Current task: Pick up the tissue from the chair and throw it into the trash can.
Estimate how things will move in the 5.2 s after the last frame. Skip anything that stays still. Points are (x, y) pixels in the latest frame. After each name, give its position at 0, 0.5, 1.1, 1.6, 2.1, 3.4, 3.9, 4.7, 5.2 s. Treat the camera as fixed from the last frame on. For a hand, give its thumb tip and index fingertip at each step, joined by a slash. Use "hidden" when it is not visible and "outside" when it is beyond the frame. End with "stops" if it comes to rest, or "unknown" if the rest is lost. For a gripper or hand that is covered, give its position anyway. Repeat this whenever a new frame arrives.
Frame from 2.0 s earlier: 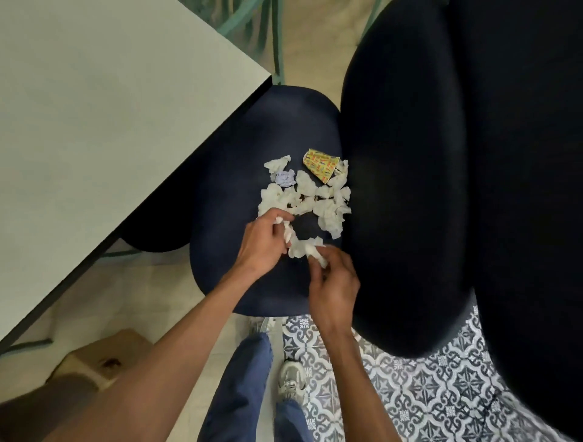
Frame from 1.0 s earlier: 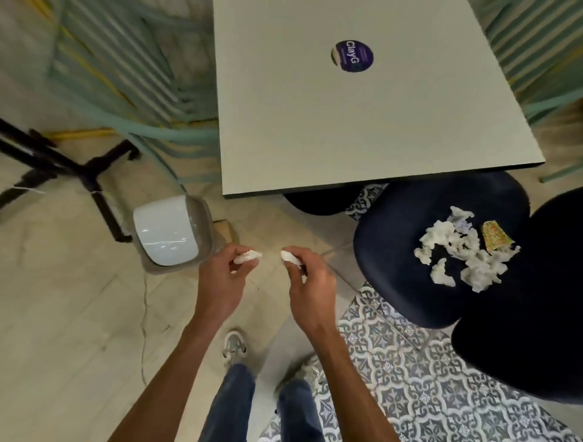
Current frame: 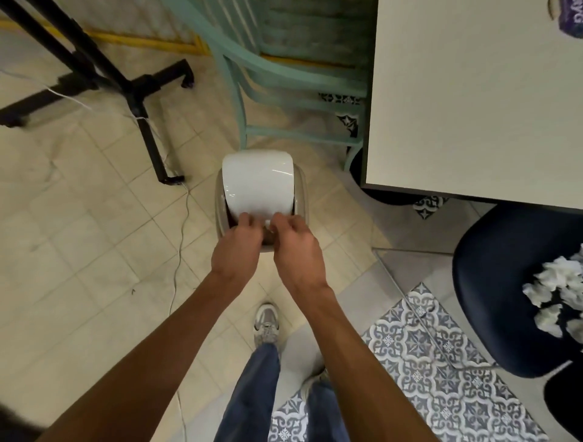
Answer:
crumpled white tissue: (536, 293) (536, 293) (536, 293) (536, 293) (537, 297) (505, 316) (372, 298) hidden hidden
crumpled white tissue: (548, 320) (548, 320) (548, 320) (548, 320) (545, 313) (548, 354) (448, 329) (294, 251) (266, 220)
white trash can swing lid: (259, 185) (257, 182) (257, 209) (257, 209) (257, 209) (257, 209) (257, 209) (261, 200) (260, 174)
left hand: (248, 247)/(255, 230) (252, 243)/(254, 225) (409, 280)/(411, 263) (549, 333)/(551, 325) (552, 312)/(567, 302) (535, 334)/(541, 330) (391, 320)/(390, 305) (247, 260)/(260, 238) (257, 243)/(253, 217)
right hand: (280, 239)/(274, 227) (286, 235)/(281, 221) (464, 296)/(464, 283) (582, 357)/outside (560, 333)/(567, 312) outside (457, 341)/(468, 345) (303, 255)/(292, 251) (255, 233)/(252, 221)

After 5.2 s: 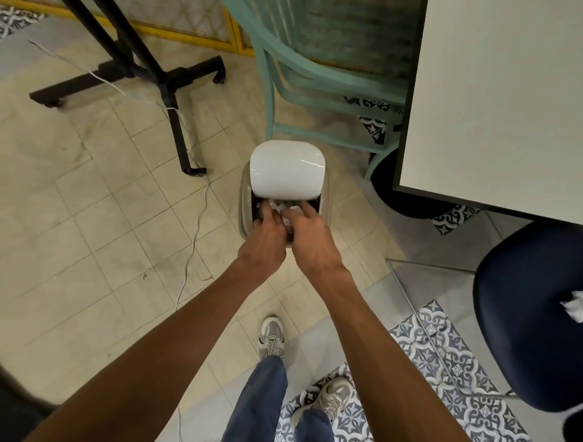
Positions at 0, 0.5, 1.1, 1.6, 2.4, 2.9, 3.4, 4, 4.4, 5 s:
large crumpled white tissue: (575, 307) (575, 307) (575, 307) (575, 307) (572, 306) outside outside hidden hidden (456, 302)
crumpled lavender paper ball: outside outside outside outside outside outside outside outside outside (555, 349)
white trash can swing lid: (287, 170) (285, 189) (286, 206) stops
left hand: (278, 238)/(276, 212) (287, 245)/(288, 218) (499, 331)/(503, 313) outside (580, 318)/outside outside outside outside outside (487, 326)/(490, 293)
right hand: (280, 226)/(277, 215) (337, 245)/(333, 227) (560, 365)/(553, 352) outside outside outside outside outside outside (545, 354)/(563, 337)

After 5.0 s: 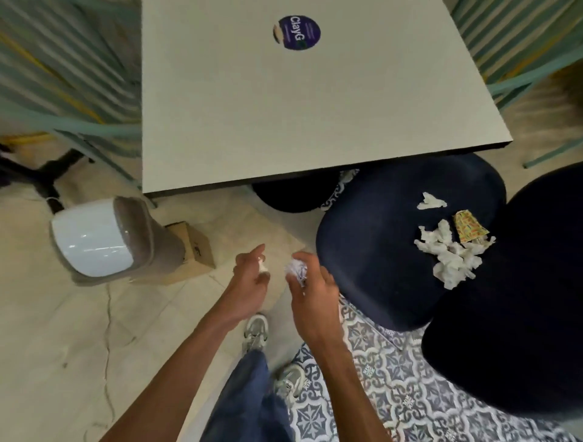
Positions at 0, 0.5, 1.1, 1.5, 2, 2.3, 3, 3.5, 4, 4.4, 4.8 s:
large crumpled white tissue: (262, 265) (96, 299) hidden hidden hidden hidden hidden hidden hidden hidden hidden
crumpled lavender paper ball: (297, 270) (147, 300) (102, 272) (96, 260) (86, 262) hidden hidden hidden hidden hidden hidden
white trash can swing lid: (91, 238) (91, 238) (95, 223) (111, 212) (109, 217) (91, 236) (99, 239) stops
left hand: (263, 274)/(263, 247) (109, 298)/(98, 282) (82, 277)/(89, 250) (94, 278)/(90, 251) (90, 289)/(85, 257) (79, 282)/(74, 249) (306, 237)/(309, 201) (426, 204)/(432, 196) (436, 212)/(441, 210) (437, 234)/(443, 222) (423, 234)/(425, 231)
right hand: (290, 277)/(294, 258) (143, 307)/(145, 290) (99, 281)/(98, 262) (98, 270)/(91, 248) (96, 278)/(87, 249) (115, 276)/(126, 251) (383, 266)/(399, 249) (468, 252)/(479, 246) (467, 247)/(475, 244) (464, 233)/(469, 228) (444, 233)/(441, 235)

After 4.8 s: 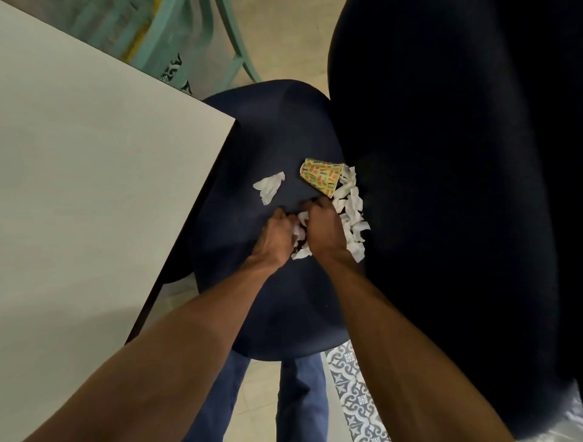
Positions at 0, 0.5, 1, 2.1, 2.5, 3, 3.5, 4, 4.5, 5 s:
crumpled white tissue: (298, 231) (268, 237) (181, 381) outside outside hidden hidden hidden hidden hidden
crumpled white tissue: (304, 218) (332, 217) (241, 350) outside outside outside hidden hidden hidden hidden
left hand: (292, 232)/(292, 224) (266, 239)/(271, 228) (202, 396)/(178, 371) outside outside outside outside outside (274, 344)/(273, 330) (271, 237)/(268, 220)
right hand: (307, 215)/(309, 212) (336, 219)/(326, 207) (233, 386)/(223, 355) outside outside outside outside (249, 432)/(245, 411) (315, 317)/(315, 300) (308, 267)/(304, 253)

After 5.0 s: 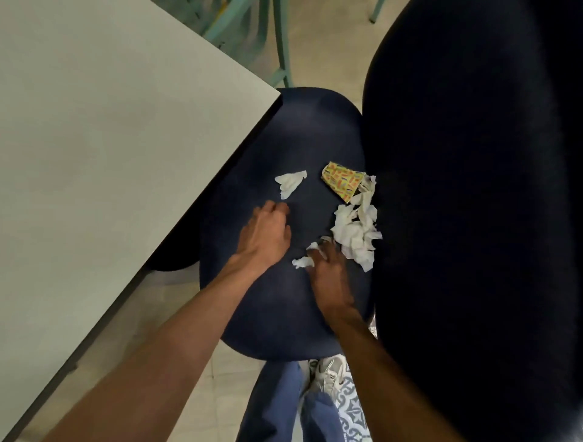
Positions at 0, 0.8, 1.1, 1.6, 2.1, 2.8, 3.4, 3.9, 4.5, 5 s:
triangular crumpled white tissue: (291, 183) (283, 238) (273, 297) outside outside outside outside hidden hidden hidden
crumpled white tissue: (308, 258) (320, 283) (319, 325) outside hidden outside outside hidden hidden hidden
left hand: (285, 224)/(285, 209) (272, 245)/(285, 240) (269, 311)/(277, 299) outside unknown
right hand: (314, 266)/(312, 252) (325, 289)/(316, 271) (325, 328)/(309, 316) outside unknown

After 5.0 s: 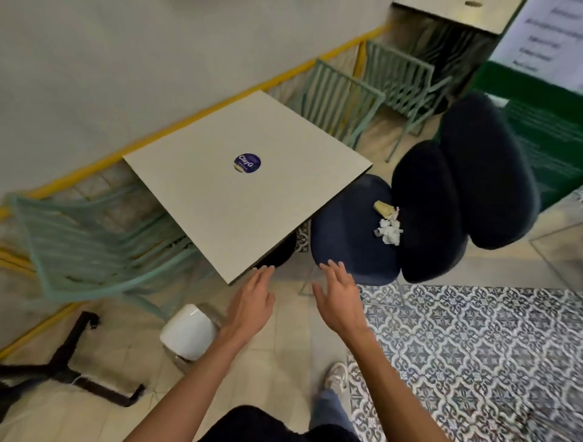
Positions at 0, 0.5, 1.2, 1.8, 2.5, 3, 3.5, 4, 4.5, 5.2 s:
crumpled white tissue: (391, 236) (391, 236) (391, 236) (391, 236) (389, 240) (401, 220) (395, 210) (369, 225) (275, 283) (213, 335)
yellow patterned paper cup: (384, 210) (384, 210) (384, 210) (384, 210) (384, 217) (391, 207) (385, 203) (346, 220) (253, 299) (194, 349)
left hand: (267, 293)/(270, 265) (358, 247)/(355, 229) (393, 202)/(394, 194) (383, 209)/(387, 203) (377, 218)/(381, 211) (390, 207)/(392, 206) (387, 204)/(386, 207) (349, 222)/(347, 224) (254, 309)/(248, 304) (187, 364)/(183, 353)
right hand: (317, 283)/(324, 266) (407, 254)/(412, 245) (421, 217)/(425, 214) (401, 230)/(402, 226) (393, 244)/(391, 245) (405, 218)/(408, 219) (388, 212)/(395, 208) (369, 226)/(370, 224) (284, 284)/(277, 283) (221, 349)/(216, 348)

